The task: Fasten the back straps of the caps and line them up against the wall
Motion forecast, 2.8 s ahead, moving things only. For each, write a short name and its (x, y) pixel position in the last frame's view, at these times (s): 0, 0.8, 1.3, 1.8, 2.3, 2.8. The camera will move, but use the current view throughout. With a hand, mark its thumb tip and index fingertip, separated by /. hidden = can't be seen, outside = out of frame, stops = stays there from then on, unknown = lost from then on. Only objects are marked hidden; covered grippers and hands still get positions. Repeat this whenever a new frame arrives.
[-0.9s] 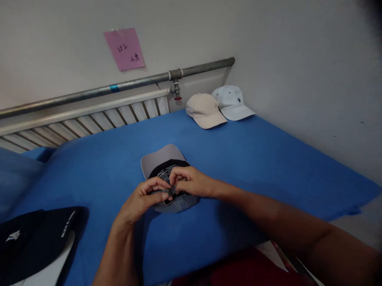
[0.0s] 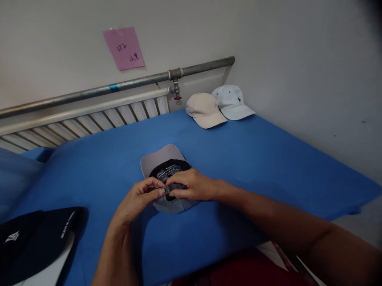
left hand: (165, 190)/(164, 189) (167, 191)/(161, 190) (164, 190)/(157, 191) (168, 188)/(166, 191) (166, 188)/(164, 193) (154, 189)/(155, 190)
right hand: (171, 194)/(165, 189) (172, 190)/(166, 187) (171, 191)/(166, 189) (172, 191)/(165, 188) (177, 183)/(176, 180) (190, 162)/(179, 164)

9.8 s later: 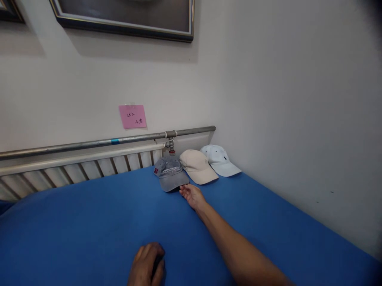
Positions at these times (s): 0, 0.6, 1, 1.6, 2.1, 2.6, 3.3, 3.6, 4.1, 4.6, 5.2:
dark navy baseball cap: hidden outside outside outside outside (55, 213) (146, 223) (135, 218) (132, 221) (134, 236) (136, 242)
right hand: (184, 182)/(183, 182) (176, 206)/(174, 204) (169, 220)/(167, 219) (167, 227)/(165, 227) (167, 229)/(165, 230) (172, 229)/(170, 225) (179, 236)/(172, 222) (173, 247)/(168, 245) (165, 239)/(150, 237) (167, 248)/(168, 261) (158, 256)/(157, 264)

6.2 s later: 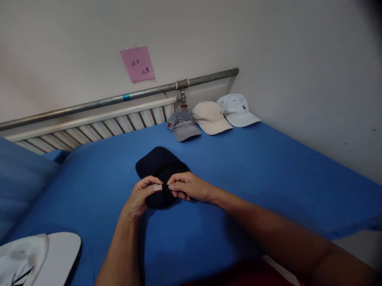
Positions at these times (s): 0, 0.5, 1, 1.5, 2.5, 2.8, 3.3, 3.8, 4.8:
left hand: (162, 185)/(160, 183) (164, 186)/(162, 184) (165, 186)/(163, 184) (166, 186)/(165, 184) (168, 189)/(166, 185) (170, 190)/(168, 185) (158, 183)/(161, 187) (162, 195)/(156, 198) (164, 192)/(162, 195)
right hand: (169, 187)/(168, 188) (169, 189)/(169, 192) (169, 188)/(169, 191) (171, 191)/(171, 184) (175, 191)/(172, 184) (172, 191)/(171, 185) (169, 191)/(173, 186) (169, 198)/(171, 198) (167, 196)/(166, 194)

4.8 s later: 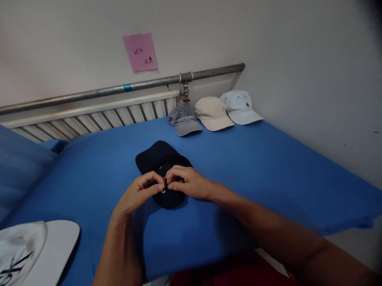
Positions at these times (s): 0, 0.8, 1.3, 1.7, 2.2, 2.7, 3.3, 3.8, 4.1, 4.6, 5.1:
left hand: (165, 184)/(163, 187) (161, 198)/(167, 190) (163, 192)/(168, 191) (163, 184)/(169, 177) (165, 182)/(165, 171) (168, 182)/(167, 171) (168, 181)/(166, 172) (167, 181)/(165, 172) (169, 182)/(165, 174) (166, 181)/(161, 174) (167, 182)/(163, 176)
right hand: (168, 188)/(167, 186) (174, 198)/(165, 198) (178, 189)/(173, 193) (174, 185)/(170, 188) (173, 185)/(177, 186) (173, 186)/(177, 187) (172, 180)/(174, 183) (176, 182)/(176, 185) (176, 182)/(179, 185) (173, 182)/(173, 183) (172, 186)/(170, 184)

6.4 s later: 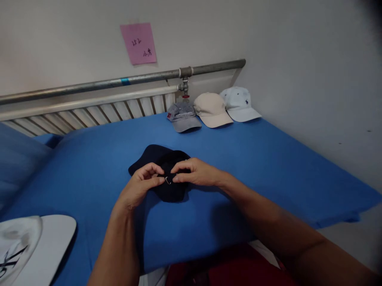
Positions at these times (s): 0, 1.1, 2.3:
right hand: (174, 180)/(170, 179) (174, 178)/(175, 180) (182, 173)/(174, 173)

